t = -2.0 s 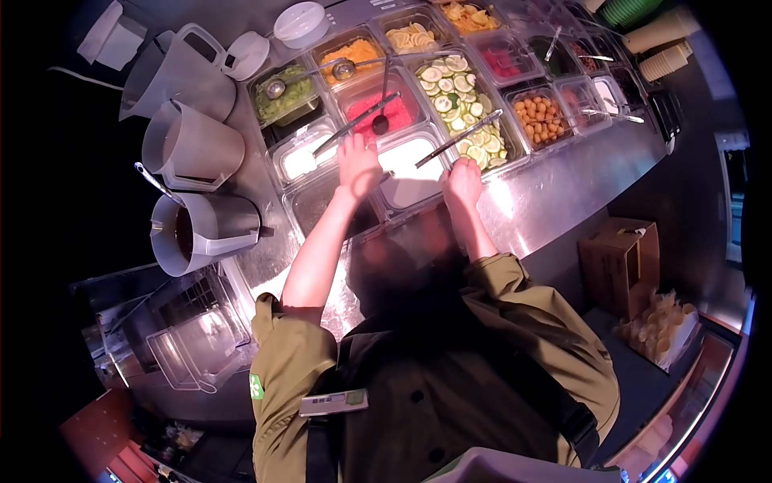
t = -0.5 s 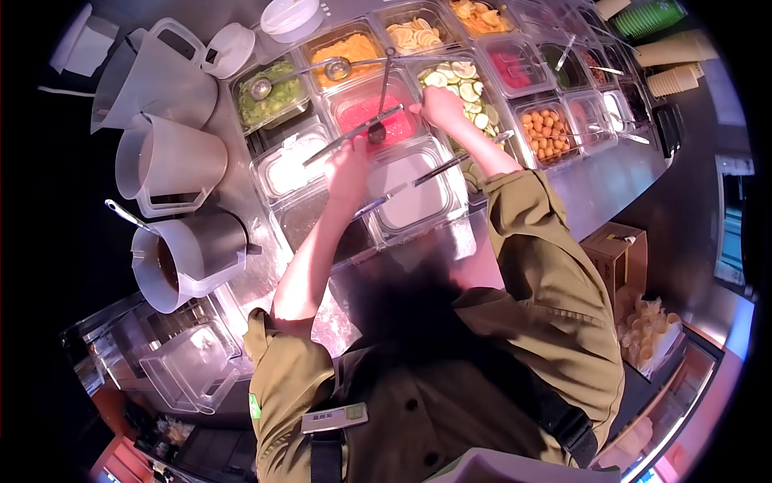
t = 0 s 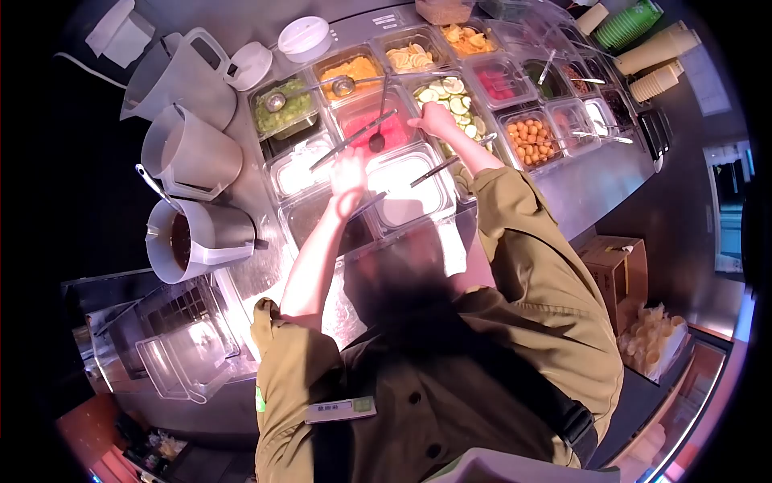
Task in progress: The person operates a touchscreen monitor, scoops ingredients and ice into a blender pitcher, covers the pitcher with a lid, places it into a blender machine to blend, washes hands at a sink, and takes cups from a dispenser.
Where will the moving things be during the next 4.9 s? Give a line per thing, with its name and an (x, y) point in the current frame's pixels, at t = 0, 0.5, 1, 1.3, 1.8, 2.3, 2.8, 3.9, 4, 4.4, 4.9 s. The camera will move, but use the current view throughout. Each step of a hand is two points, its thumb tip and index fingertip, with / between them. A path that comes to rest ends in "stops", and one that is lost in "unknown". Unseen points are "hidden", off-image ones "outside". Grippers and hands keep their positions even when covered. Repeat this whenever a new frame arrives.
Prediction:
large clear tub of white liquid: (407, 188) (407, 188) (407, 188) (407, 188) (405, 191) (413, 182) (424, 188) (500, 240) stops
clear blender pitcher: (187, 359) (187, 359) (187, 359) (187, 359) (187, 359) (187, 359) (187, 359) (187, 359) (187, 359) (187, 359) (144, 323)
long steel ladle: (451, 161) (451, 161) (451, 161) (451, 161) (442, 167) (452, 159) (466, 167) (543, 231) (549, 228) stops
left hand: (369, 159)/(360, 156) (361, 152)/(353, 158) (363, 155)/(353, 154) (361, 171)/(364, 163) (362, 175)/(364, 171) (347, 176)/(349, 165) (345, 221)/(347, 203) (304, 208)/(305, 198) (291, 218)/(290, 207) (217, 390)/(207, 412) (172, 342)/(165, 350)
right hand: (408, 122)/(424, 119) (417, 140)/(430, 130) (414, 134)/(427, 130) (417, 155)/(421, 148) (422, 156)/(420, 148) (430, 146)/(430, 138) (444, 152)/(445, 142) (526, 210)/(525, 203) (527, 201)/(525, 190) (330, 221)/(318, 212) unknown

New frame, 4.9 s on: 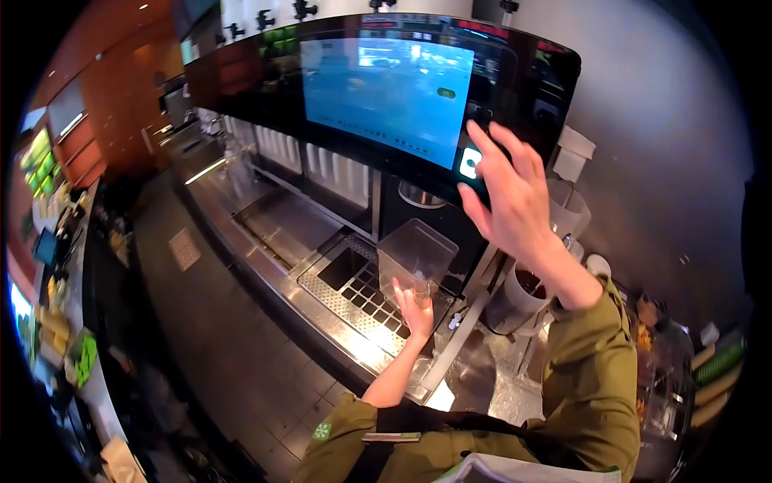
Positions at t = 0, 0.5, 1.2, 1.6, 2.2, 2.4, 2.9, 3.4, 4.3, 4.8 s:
clear tub of grey jelly: (547, 366) (547, 366) (547, 366) (549, 367) (546, 369) (543, 369) (544, 367) (544, 366) (557, 359) (597, 361)
left hand: (426, 298)/(417, 291) (431, 289)/(417, 279) (532, 363)/(539, 355) (543, 343)/(548, 335) (547, 340)/(544, 339) (544, 340)/(542, 340) (542, 341)/(544, 340) (540, 342)/(545, 341) (552, 337)/(557, 335) (589, 336)/(596, 332)
right hand: (478, 193)/(488, 178) (502, 160)/(519, 157) (576, 391)/(575, 389) (570, 396)/(570, 393) (562, 396)/(556, 394) (555, 397)/(548, 392) (549, 399)/(545, 391) (547, 400)/(542, 391) (560, 388)/(557, 385) (598, 389)/(602, 383)

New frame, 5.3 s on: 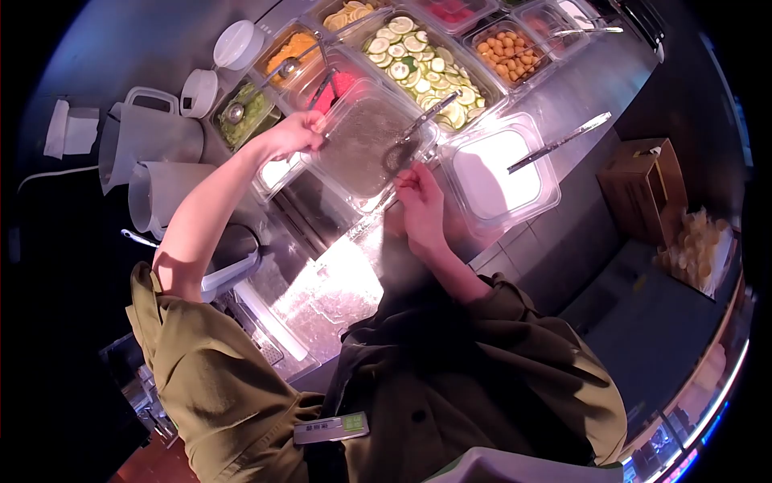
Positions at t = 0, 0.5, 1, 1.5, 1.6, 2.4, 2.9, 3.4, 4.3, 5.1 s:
large clear tub of white liquid: (501, 174) (501, 174) (501, 174) (501, 174) (501, 174) (499, 175) (440, 172) (260, 116) (264, 151) (282, 156)
clear tub of grey jelly: (368, 142) (379, 136) (385, 142) (384, 144) (387, 145) (381, 153) stops
small clear tub of white liquid: (279, 170) (279, 170) (279, 170) (279, 170) (279, 170) (282, 162) (300, 178) (324, 200) (314, 207) (314, 207)
long steel ladle: (560, 142) (560, 142) (560, 142) (560, 142) (560, 142) (562, 152) (523, 103) (297, 40) (275, 98) (289, 106)
left hand: (319, 146)/(322, 134) (338, 136)/(341, 127) (345, 141)/(351, 131) (345, 141)/(347, 130) (348, 140)/(348, 129) (276, 182)/(286, 177) (302, 191)/(306, 193) (345, 218)/(338, 224) (233, 185)/(238, 187) (257, 184)/(256, 191)
right hand: (401, 187)/(408, 163) (403, 182)/(408, 163) (408, 184)/(403, 175) (398, 203)/(400, 182) (415, 220)/(412, 197) (546, 192)/(540, 189) (517, 175)/(510, 172) (301, 92)/(307, 99) (288, 138)/(295, 137) (303, 142)/(319, 138)

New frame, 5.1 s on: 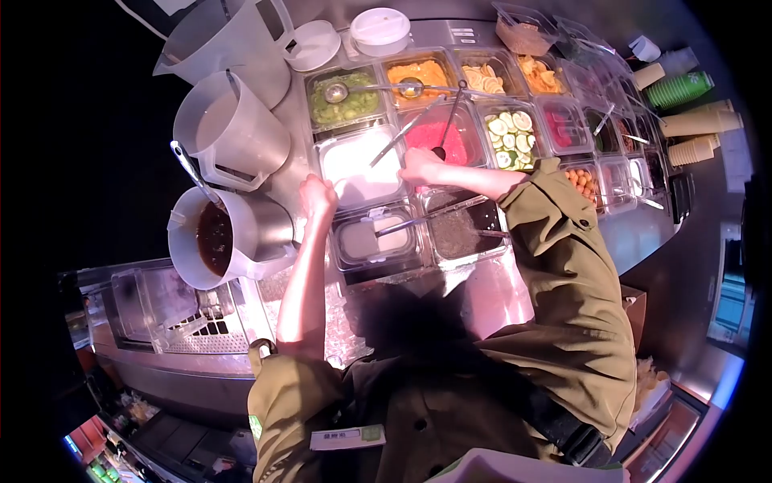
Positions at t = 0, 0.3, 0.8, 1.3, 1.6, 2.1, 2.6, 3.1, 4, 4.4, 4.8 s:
large clear tub of white liquid: (361, 165) (360, 165) (361, 167) (362, 182) stops
small clear tub of white liquid: (375, 237) (375, 237) (375, 237) (373, 241) (376, 250) (374, 265) (376, 256) stops
clear blender pitcher: (157, 302) (157, 302) (157, 302) (157, 302) (157, 302) (157, 302) (157, 302) (157, 302) (176, 333) (190, 405) (170, 443)
long steel ladle: (408, 130) (396, 120) (393, 126) (392, 141) (392, 141) (392, 141) (392, 141) (391, 147) (398, 136) stops
left hand: (327, 179)/(320, 185) (328, 181)/(323, 184) (328, 181)/(321, 183) (351, 292)/(345, 274) (351, 295)/(343, 277) (360, 310)/(346, 290) (356, 308)/(348, 296) (299, 355)/(297, 351) (182, 351)/(183, 354) (207, 428)/(209, 433) (190, 458)/(191, 464)
right hand: (400, 172)/(414, 177) (399, 173)/(408, 176) (403, 195)/(411, 193) (416, 272)/(416, 268) (389, 225)/(390, 222) (361, 223)/(361, 219) (361, 223)/(363, 219) (344, 146)/(356, 141) (529, 311)/(526, 307) (433, 343)/(436, 338) (190, 397)/(183, 386)

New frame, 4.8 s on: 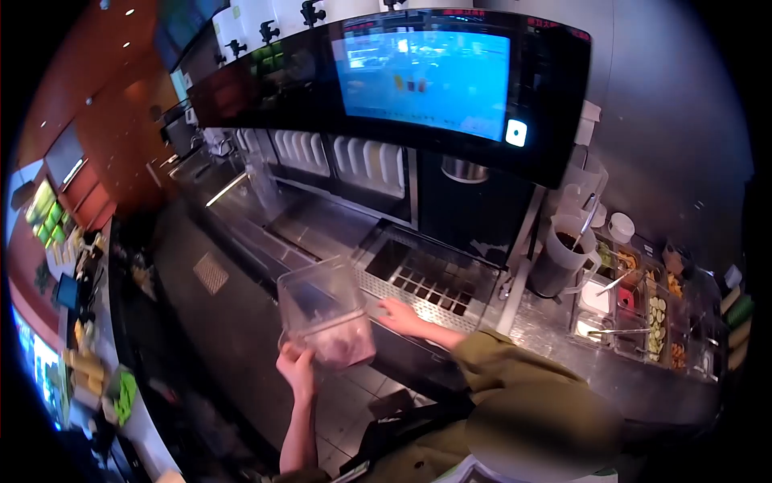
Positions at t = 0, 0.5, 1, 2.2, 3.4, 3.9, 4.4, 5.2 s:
clear blender pitcher: (326, 314) (227, 234) (231, 195) (239, 193) stops
metal ice scoop: hidden hidden (315, 239) (305, 225) (296, 234) (247, 169) (271, 192) (301, 250)
steel sliding ice bin lid: (316, 232) (299, 213) (317, 201) (335, 202) stops
left hand: (312, 349)/(304, 353) (222, 261)/(218, 262) (227, 215)/(224, 218) (238, 208)/(236, 210) (219, 196)/(215, 192) (237, 196)/(221, 185) (233, 192)/(219, 184) (202, 263)/(196, 262)
right hand: (381, 319)/(382, 308) (307, 249)/(309, 241) (331, 226)/(328, 217) (311, 226)/(319, 226) (312, 231)/(317, 234) (262, 161)/(268, 167) (280, 188)/(288, 192) (305, 253)/(310, 254)

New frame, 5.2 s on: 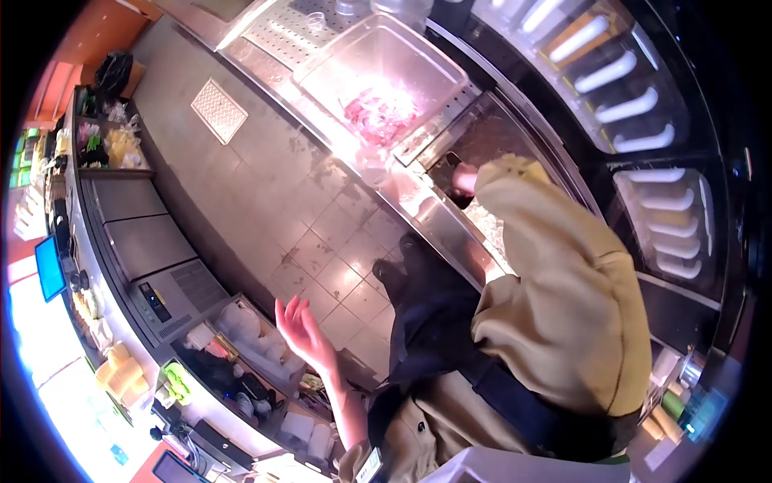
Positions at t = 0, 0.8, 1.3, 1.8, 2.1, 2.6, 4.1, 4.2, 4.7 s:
clear blender pitcher: (380, 87) (380, 87) (380, 87) (380, 87) (380, 87) (380, 87) (193, 173) (170, 160) (126, 67)
metal ice scoop: (449, 176) (460, 178) (492, 172) (469, 79) (476, 85) (484, 82) hidden hidden hidden
steel sliding ice bin lid: (540, 135) (540, 135) (540, 135) (540, 135) (540, 135) (540, 135) (520, 157) (450, 131) hidden
left hand: (304, 313)/(280, 301) (320, 258)/(295, 239) (395, 140)/(326, 108) (392, 138)/(324, 104) (389, 132)/(320, 101) (392, 140)/(322, 106) (175, 223)/(170, 231) (155, 206)/(149, 213) (112, 100)/(107, 107)
right hand: (452, 182)/(460, 185) (485, 180)/(491, 184) (527, 183)/(527, 191) (536, 86)/(536, 105) (534, 80)/(528, 97) (529, 75)/(529, 97) (482, 180)/(493, 181) (364, 134)/(374, 139) outside

